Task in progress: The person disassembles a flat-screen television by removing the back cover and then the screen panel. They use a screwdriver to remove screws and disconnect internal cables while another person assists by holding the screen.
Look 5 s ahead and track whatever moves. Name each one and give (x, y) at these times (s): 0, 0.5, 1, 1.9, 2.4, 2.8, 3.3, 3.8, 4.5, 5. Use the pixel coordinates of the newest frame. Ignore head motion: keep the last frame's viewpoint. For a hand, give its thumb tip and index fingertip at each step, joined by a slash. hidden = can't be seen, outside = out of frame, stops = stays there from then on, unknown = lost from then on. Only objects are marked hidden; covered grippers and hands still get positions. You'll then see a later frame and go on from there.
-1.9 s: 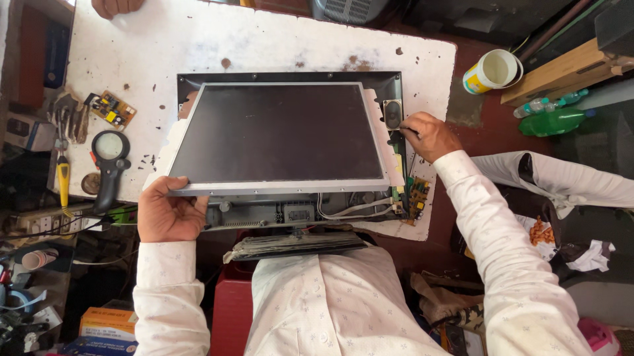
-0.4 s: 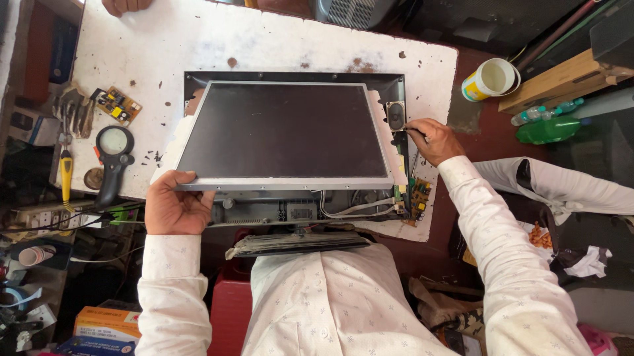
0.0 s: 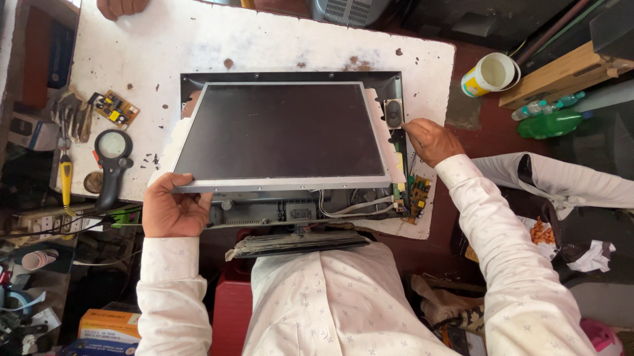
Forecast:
green-handled screwdriver: (410, 181) (410, 181) (410, 181) (410, 181) (410, 181) (410, 181) (410, 181) (410, 181) (411, 170) (454, 146)
left hand: (187, 176)/(185, 168) (187, 174)/(187, 167) (189, 172)/(189, 165) (189, 174)/(188, 164) (189, 173)/(189, 166) (190, 173)/(188, 166) (193, 187)/(194, 180) (203, 199)/(208, 193) (209, 192)/(196, 197) (317, 185)/(318, 167)
right hand: (412, 135)/(405, 127) (408, 136)/(403, 126) (406, 129)/(406, 123) (407, 128)/(407, 121) (405, 127)/(406, 120) (403, 132)/(405, 124) (404, 132)/(404, 123) (422, 149)/(422, 145) (401, 182)/(410, 183) (454, 147)/(462, 145)

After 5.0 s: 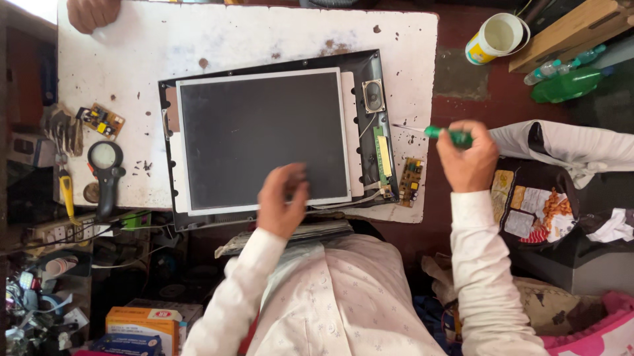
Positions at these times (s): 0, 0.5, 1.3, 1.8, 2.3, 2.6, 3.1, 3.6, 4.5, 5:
green-handled screwdriver: (438, 133) (407, 108) (397, 98) (381, 104) (382, 118) (381, 120) (382, 116) (395, 102) (368, 171) (375, 155)
left hand: (303, 185)/(301, 167) (369, 137)/(390, 99) (369, 138)/(386, 98) (367, 134)/(367, 103) (369, 140)/(363, 115) (367, 141)/(366, 115) (354, 140)/(359, 116) (204, 184)/(184, 168) (202, 184)/(178, 190) (223, 198)/(194, 208)
right hand: (444, 131)/(452, 128) (408, 104)/(420, 91) (399, 98)/(411, 86) (397, 99)/(401, 75) (388, 105)/(412, 111) (388, 105)/(412, 110) (398, 102)/(414, 107) (418, 82)/(434, 78) (357, 155)/(374, 148) unknown

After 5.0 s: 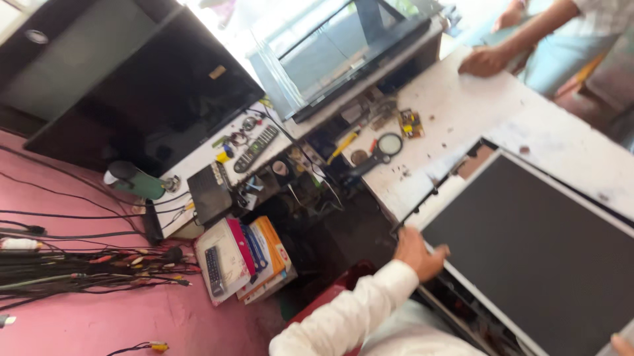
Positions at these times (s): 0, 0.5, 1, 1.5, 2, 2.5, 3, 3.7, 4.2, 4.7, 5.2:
silver-framed LCD screen panel: (545, 255) (535, 258) (534, 266) (566, 262) (584, 239) (584, 244) (582, 241) (596, 230) (607, 228) (597, 223) (597, 223)
green-handled screwdriver: outside outside outside outside outside outside outside outside (565, 289) (569, 265) (567, 265)
left hand: (447, 251)/(416, 232) (435, 240)/(422, 244) (445, 231)/(442, 218) (469, 220)/(459, 211) (496, 209)/(491, 197) (503, 210)/(492, 196) (499, 208)/(492, 200) (515, 199)/(514, 199) (530, 191)/(533, 191) stops

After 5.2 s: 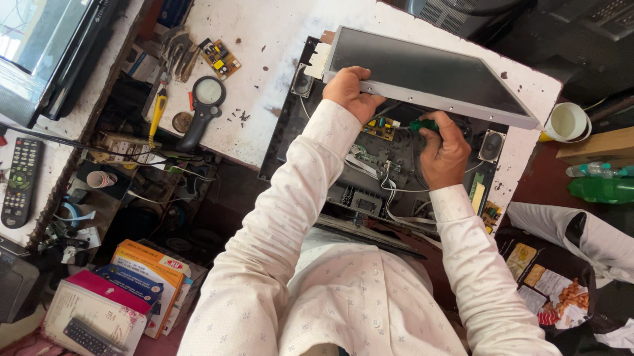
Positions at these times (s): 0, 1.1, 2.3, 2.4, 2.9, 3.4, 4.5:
green-handled screwdriver: (418, 126) (418, 113) (411, 120) (410, 120) (414, 111) (432, 125) (392, 132)
left hand: (366, 69)/(369, 68) (368, 63)/(377, 70) (369, 65)/(377, 73) (370, 65)/(378, 72) (371, 66)/(380, 74) stops
right hand: (428, 126)/(428, 115) (415, 117)/(425, 95) (418, 123)/(419, 106) (420, 122)/(427, 108) (408, 117)/(412, 110) (414, 125)/(422, 111) (402, 136)/(395, 124)

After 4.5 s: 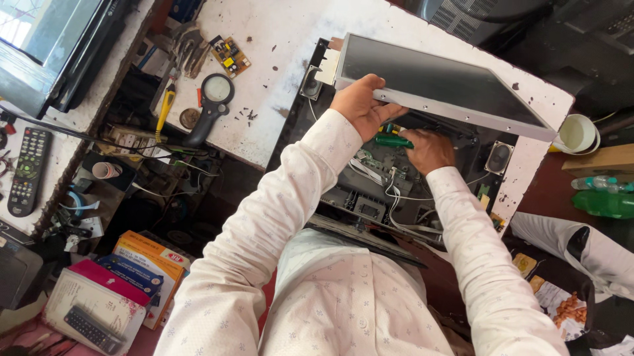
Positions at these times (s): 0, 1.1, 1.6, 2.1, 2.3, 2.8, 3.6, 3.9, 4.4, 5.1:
green-handled screwdriver: (398, 141) (419, 146) (398, 130) (399, 121) (398, 121) hidden hidden hidden (400, 129) (404, 139)
left hand: (380, 78)/(389, 87) (384, 77)/(392, 85) (391, 76)/(398, 86) (391, 78)/(397, 87) (392, 78)/(398, 87) (392, 79)/(398, 88) (393, 81)/(400, 91) stops
right hand: (407, 146)/(401, 133) (419, 158)/(423, 147) (388, 131)/(397, 127) (379, 120)/(389, 109) (376, 119)/(389, 108) (373, 123)/(378, 108) (358, 119)/(375, 108) (356, 125)/(377, 109) (363, 124)/(383, 111) (388, 134)/(393, 129)

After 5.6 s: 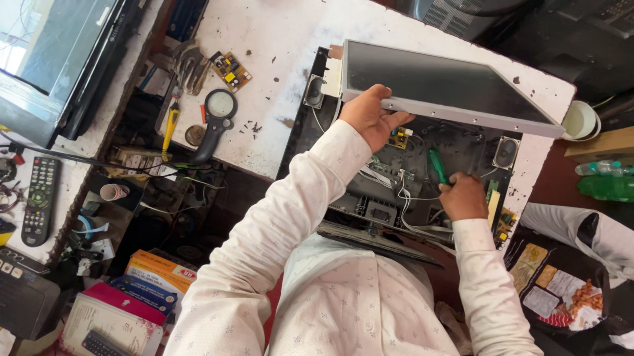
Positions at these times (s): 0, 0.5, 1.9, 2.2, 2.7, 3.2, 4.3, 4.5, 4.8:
green-handled screwdriver: (439, 170) hidden hidden (430, 154) (430, 154) (430, 154) (433, 162) (434, 163) (439, 162)
right hand: (442, 182)/(451, 178) (373, 128)/(375, 119) (368, 122)/(370, 111) (371, 134)/(376, 120) (365, 135)/(371, 118) (361, 137)/(372, 117) (405, 141)/(409, 135) (425, 165)/(440, 156) (433, 168)/(446, 157)

